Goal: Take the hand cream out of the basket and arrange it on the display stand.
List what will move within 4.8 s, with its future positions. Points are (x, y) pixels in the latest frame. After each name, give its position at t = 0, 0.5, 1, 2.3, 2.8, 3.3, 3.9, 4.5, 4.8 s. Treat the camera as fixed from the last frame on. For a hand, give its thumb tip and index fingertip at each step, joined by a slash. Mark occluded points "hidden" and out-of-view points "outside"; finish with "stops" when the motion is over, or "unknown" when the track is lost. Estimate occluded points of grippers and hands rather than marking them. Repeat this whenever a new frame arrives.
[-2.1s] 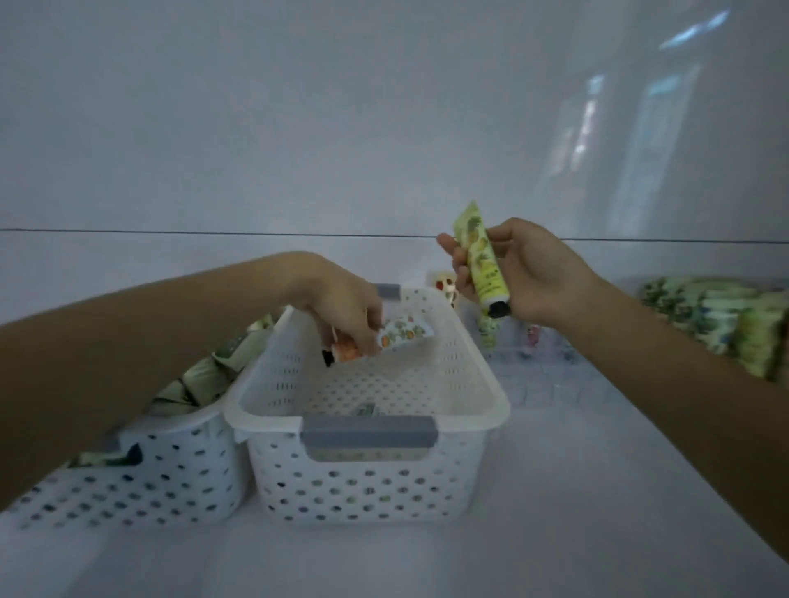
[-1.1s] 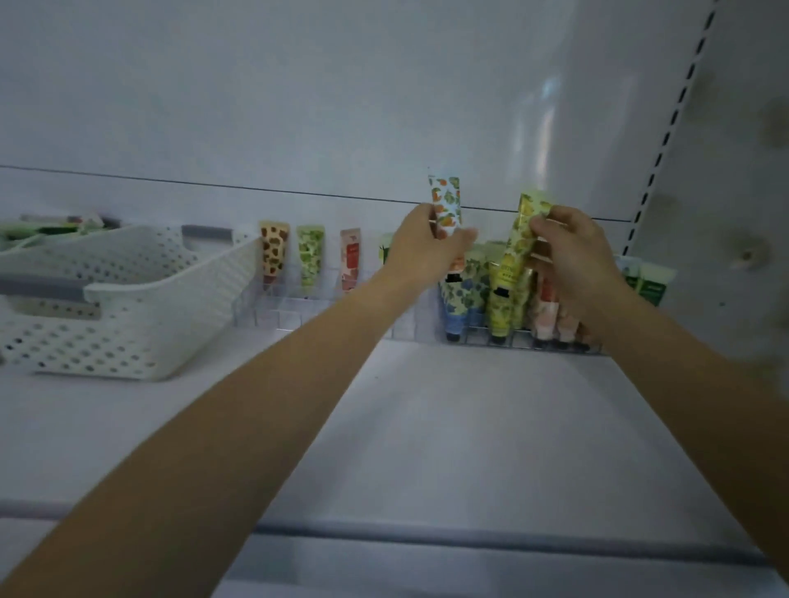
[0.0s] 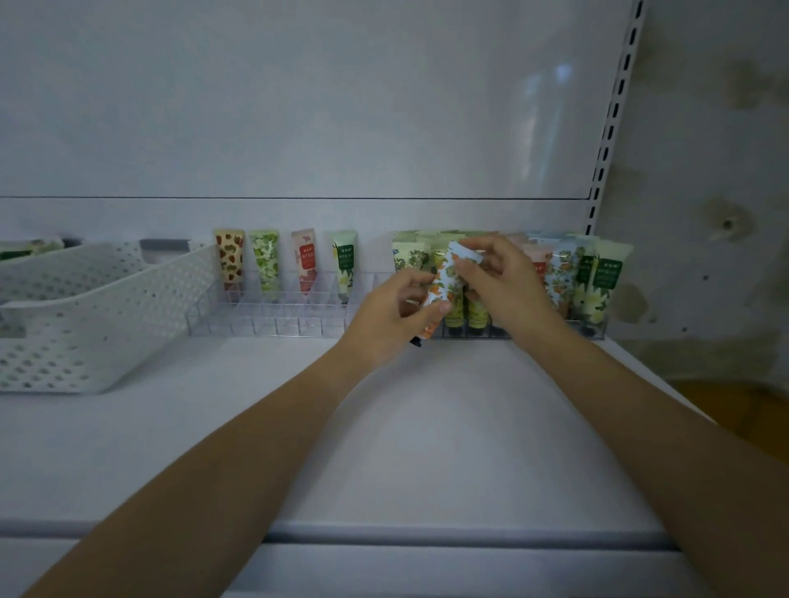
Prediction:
light blue and orange hand cream tube: (441, 290) (582, 264) (569, 285) hidden hidden hidden hidden hidden hidden
green and blue floral hand cream tube: hidden hidden hidden hidden hidden (136, 326) (138, 188) (383, 190) (449, 259)
left hand: (447, 301)/(443, 284) (442, 344)/(451, 338) (427, 328)/(440, 327) (92, 324)/(113, 313) unknown
right hand: (454, 255)/(455, 240) (602, 227)/(588, 208) (577, 256)/(576, 220) (104, 248)/(118, 260) (115, 256)/(115, 264) (121, 249)/(123, 260) (145, 169)/(178, 156) (396, 164)/(395, 129) (458, 227)/(455, 205)

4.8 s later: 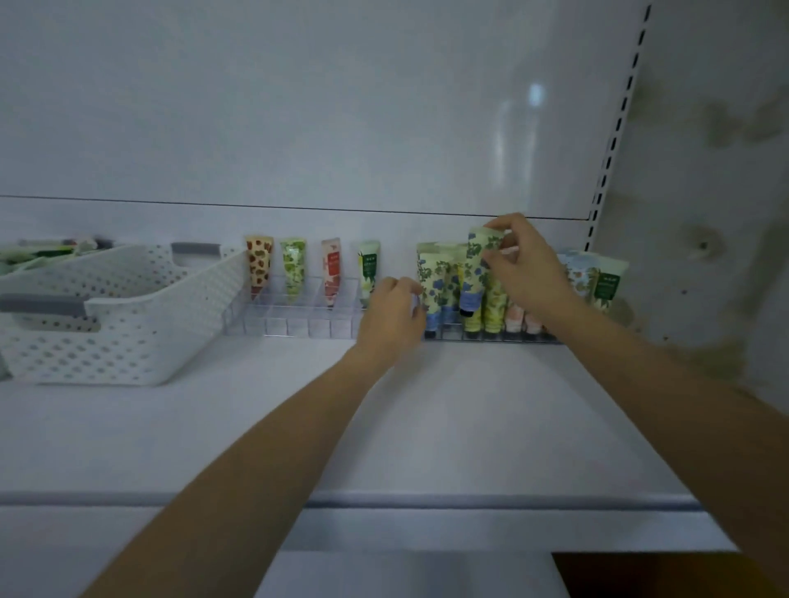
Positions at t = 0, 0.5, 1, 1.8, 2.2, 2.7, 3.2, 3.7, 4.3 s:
green and blue floral hand cream tube: (477, 271) (454, 294) (451, 300) stops
green white-flower hand cream tube: hidden hidden hidden hidden hidden (49, 262) (57, 181) (192, 178) (388, 210)
green white-flower hand cream tube: hidden hidden hidden hidden hidden outside outside (100, 157) (310, 205)
left hand: (416, 304)/(416, 286) (410, 328)/(419, 316) (404, 320)/(415, 310) (156, 172)/(164, 158) outside outside outside (114, 165)/(91, 150) (329, 203)/(324, 199)
right hand: (485, 243)/(482, 224) (465, 268)/(458, 246) (480, 277)/(490, 241) (229, 200)/(225, 165) (26, 222)/(43, 235) (25, 269)/(32, 251) (59, 160)/(51, 159) (197, 157)/(192, 160) (389, 182)/(393, 180)

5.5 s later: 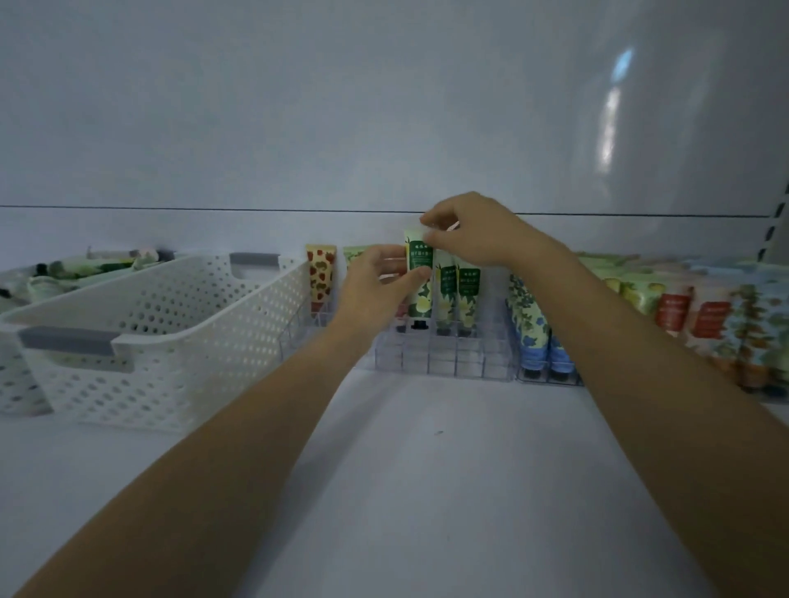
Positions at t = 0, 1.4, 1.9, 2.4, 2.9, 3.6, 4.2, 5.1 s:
green white-flower hand cream tube: (419, 277) (493, 300) stops
green white-flower hand cream tube: hidden hidden hidden outside outside (138, 169) (411, 205) (376, 306)
green white-flower hand cream tube: (114, 285) (114, 285) (114, 285) (114, 285) (132, 283) (257, 195) (470, 232) (449, 271)
left hand: (427, 263)/(412, 249) (440, 312)/(430, 289) (119, 182)/(140, 179) outside/(9, 288) (10, 242)/(18, 232) (159, 155)/(161, 170) (419, 191)/(416, 202) (372, 286)/(376, 303)
right hand: (422, 229)/(419, 213) (487, 219)/(474, 210) (268, 203)/(262, 183) (94, 250)/(106, 246) (117, 266)/(120, 254) (228, 146)/(240, 162) (478, 194)/(476, 189) (460, 230)/(447, 220)

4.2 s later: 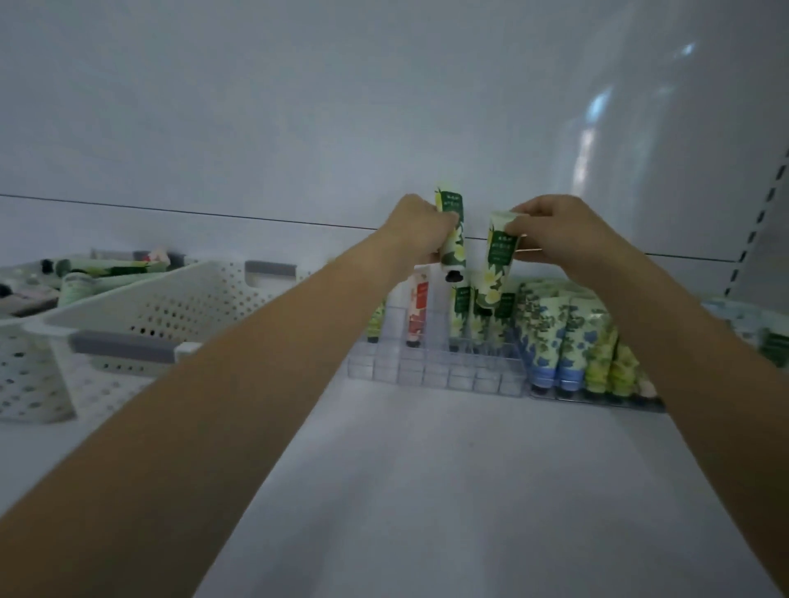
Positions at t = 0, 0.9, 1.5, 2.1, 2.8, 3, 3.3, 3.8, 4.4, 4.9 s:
green white-flower hand cream tube: (451, 232) (399, 322) (432, 325) (495, 296) (485, 321) stops
green white-flower hand cream tube: (498, 259) (470, 293) (462, 317) stops
green white-flower hand cream tube: (105, 269) (105, 269) (105, 269) (105, 269) (105, 269) (105, 269) (105, 269) (105, 269) (93, 247) (70, 179)
green white-flower hand cream tube: (61, 299) (61, 299) (61, 299) (61, 299) (61, 299) (61, 299) (61, 299) (61, 299) (99, 266) (151, 179)
left hand: (453, 218)/(453, 228) (395, 303)/(399, 319) (428, 307)/(443, 317) (436, 350)/(424, 334) (441, 339)/(431, 320) (432, 275)/(429, 259) (248, 173)/(257, 163) (28, 252)/(56, 243) (91, 241)/(117, 230) (82, 197)/(99, 192)
right hand: (504, 224)/(503, 220) (483, 255)/(470, 245) (455, 255)/(445, 238) (509, 240)/(481, 237) (502, 263)/(472, 245) (491, 247)/(465, 229) (368, 223)/(351, 201) (94, 263)/(97, 258) (95, 254)/(93, 256) (194, 176)/(195, 176)

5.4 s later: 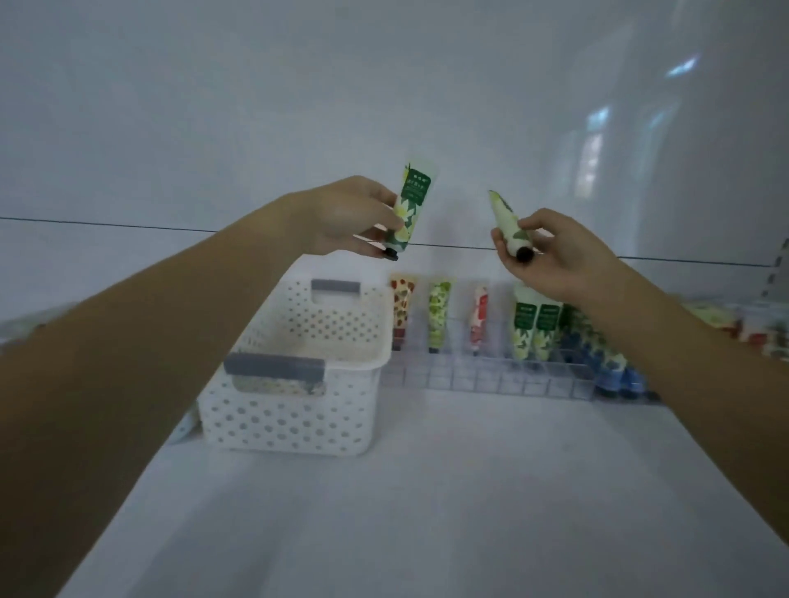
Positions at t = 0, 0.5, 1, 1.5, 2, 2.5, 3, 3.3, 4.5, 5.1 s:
green white-flower hand cream tube: (409, 207) (539, 288) (521, 312) (535, 316) (535, 328) (536, 334) stops
green white-flower hand cream tube: (510, 227) (619, 269) (582, 306) (579, 334) (579, 334) (579, 334) hidden hidden hidden hidden
green white-flower hand cream tube: (91, 337) (91, 337) (91, 337) (91, 337) (91, 337) (91, 337) (91, 337) (91, 337) (103, 265) (226, 205)
green white-flower hand cream tube: (212, 308) (212, 308) (212, 308) (212, 308) (212, 308) (212, 308) (212, 308) (212, 308) (202, 268) (306, 221)
left hand: (397, 224)/(409, 222) (534, 286)/(542, 290) (524, 314)/(520, 306) (536, 323)/(523, 309) (535, 342)/(512, 316) (411, 227)/(400, 213) (148, 290)/(152, 278) (152, 313)/(148, 303) (130, 254)/(163, 256) (246, 190)/(276, 173)
right hand: (511, 224)/(503, 223) (598, 248)/(608, 251) (568, 296)/(567, 271) (581, 278)/(564, 273) (560, 280)/(546, 257) (482, 262)/(466, 240) (228, 273)/(217, 260) (202, 298)/(197, 287) (241, 263)/(236, 263) (326, 175)/(342, 193)

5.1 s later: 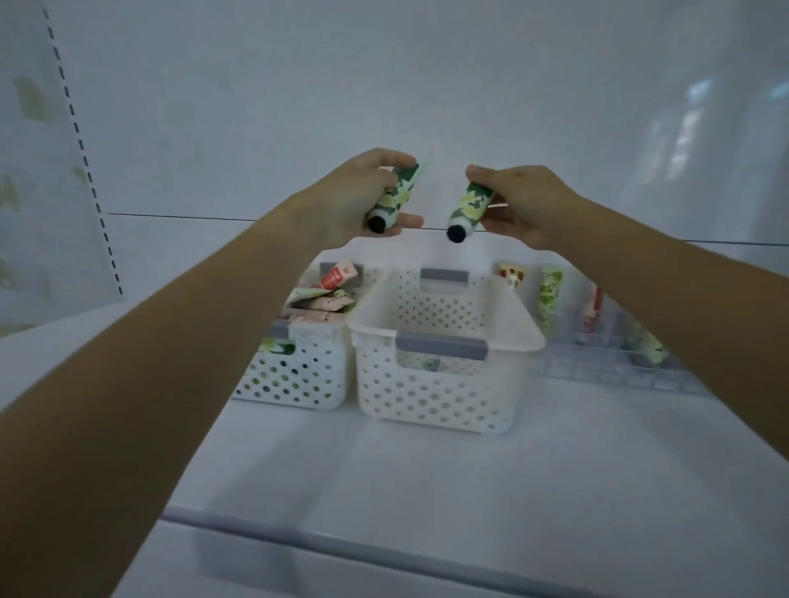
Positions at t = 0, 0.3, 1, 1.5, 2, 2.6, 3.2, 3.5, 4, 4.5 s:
green white-flower hand cream tube: (394, 197) (583, 224) (653, 321) (674, 326) (769, 314) (776, 325) hidden hidden hidden hidden
green white-flower hand cream tube: (470, 210) (676, 244) outside outside outside outside outside hidden hidden hidden
left hand: (389, 184)/(418, 167) (550, 206)/(570, 181) (620, 308)/(620, 293) (637, 311)/(635, 296) (660, 354)/(641, 329) (643, 376)/(629, 352) (653, 303)/(645, 283) (490, 196)/(489, 177) (297, 273)/(306, 263) (313, 284)/(327, 265)
right hand: (461, 167)/(472, 184) (622, 184)/(633, 191) (690, 276)/(684, 265) (731, 287)/(712, 255) (736, 275)/(733, 248) (755, 284)/(737, 270) (715, 300)/(695, 263) (560, 247)/(544, 207) (340, 267)/(335, 244) (325, 308)/(327, 293)

